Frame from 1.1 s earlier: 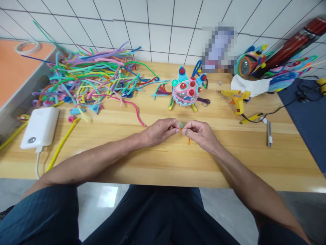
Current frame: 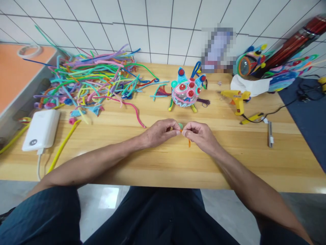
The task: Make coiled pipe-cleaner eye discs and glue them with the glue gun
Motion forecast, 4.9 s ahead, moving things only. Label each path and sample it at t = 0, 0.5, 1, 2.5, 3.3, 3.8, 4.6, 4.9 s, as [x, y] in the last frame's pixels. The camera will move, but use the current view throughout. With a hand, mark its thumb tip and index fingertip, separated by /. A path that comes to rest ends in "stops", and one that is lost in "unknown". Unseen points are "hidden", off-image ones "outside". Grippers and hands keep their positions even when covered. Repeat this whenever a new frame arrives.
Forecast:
orange pipe cleaner: [189, 140] [191, 138] [186, 138] [181, 136] [185, 136] [186, 136] [185, 136] [183, 132]
left hand: [182, 132]/[178, 133] [184, 129]/[181, 127] [183, 129]/[178, 132] [184, 127]/[179, 130] [179, 129]/[181, 130] [181, 131]/[182, 127] [186, 129]/[181, 131] [186, 123]/[181, 130]

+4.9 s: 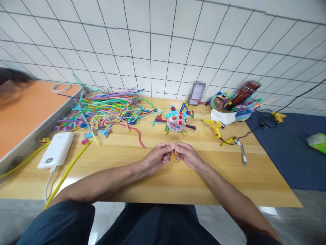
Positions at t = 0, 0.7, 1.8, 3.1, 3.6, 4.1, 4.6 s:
orange pipe cleaner: [175, 152] [179, 141] [176, 143] [176, 139] stops
left hand: [176, 145]/[174, 150] [180, 137]/[176, 141] [174, 134]/[172, 141] stops
right hand: [174, 147]/[175, 151] [177, 139]/[179, 142] [174, 139]/[175, 143] stops

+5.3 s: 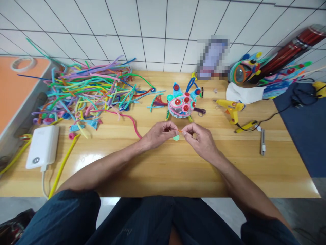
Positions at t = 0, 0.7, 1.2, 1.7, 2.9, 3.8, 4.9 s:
right hand: [184, 133]/[183, 134] [178, 132]/[179, 132] [182, 132]/[183, 134] [180, 131]/[181, 134] [181, 133]/[182, 135] [183, 133]/[183, 135] [181, 131]/[182, 134]

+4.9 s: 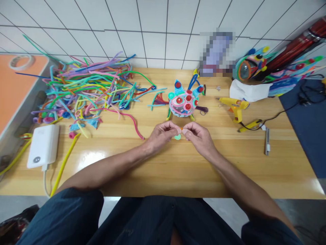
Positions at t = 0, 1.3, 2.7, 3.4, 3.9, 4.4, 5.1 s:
right hand: [183, 130]/[184, 133] [182, 131]/[180, 132] [181, 132]/[181, 130] [182, 133]/[180, 133] [179, 134]/[178, 133] [182, 132]/[180, 132] [189, 127]/[186, 130]

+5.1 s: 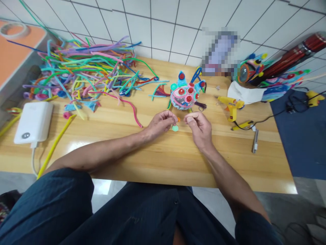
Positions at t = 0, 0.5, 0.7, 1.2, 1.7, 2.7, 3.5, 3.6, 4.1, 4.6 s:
orange pipe cleaner: [178, 119] [180, 119] [181, 122] [180, 121] [180, 120] [181, 122] [180, 121] [180, 122] [179, 124] [183, 126]
right hand: [188, 118]/[184, 120] [187, 120]/[188, 116] [179, 125]/[177, 116] [179, 124]/[178, 119] [178, 124]/[179, 119] [180, 123]/[182, 116] [181, 122]/[183, 119] [180, 122]/[183, 119] [177, 125]/[181, 121] [189, 122]/[187, 124]

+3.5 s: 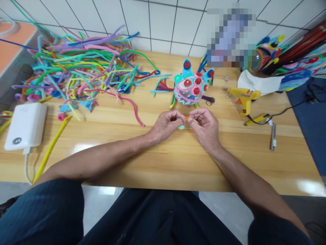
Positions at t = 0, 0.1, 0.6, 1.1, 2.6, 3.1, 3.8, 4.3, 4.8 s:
yellow glue gun: [244, 96] [244, 96] [244, 96] [244, 96] [217, 119] [211, 122] stops
left hand: [187, 121]/[184, 124] [187, 121]/[184, 123] [186, 122]/[184, 123] [186, 114]/[183, 116] [180, 150]/[184, 130] stops
right hand: [188, 119]/[191, 115] [187, 119]/[190, 115] [184, 122]/[188, 117] [196, 118]/[194, 121] [210, 124]/[214, 119] [209, 124]/[210, 122] stops

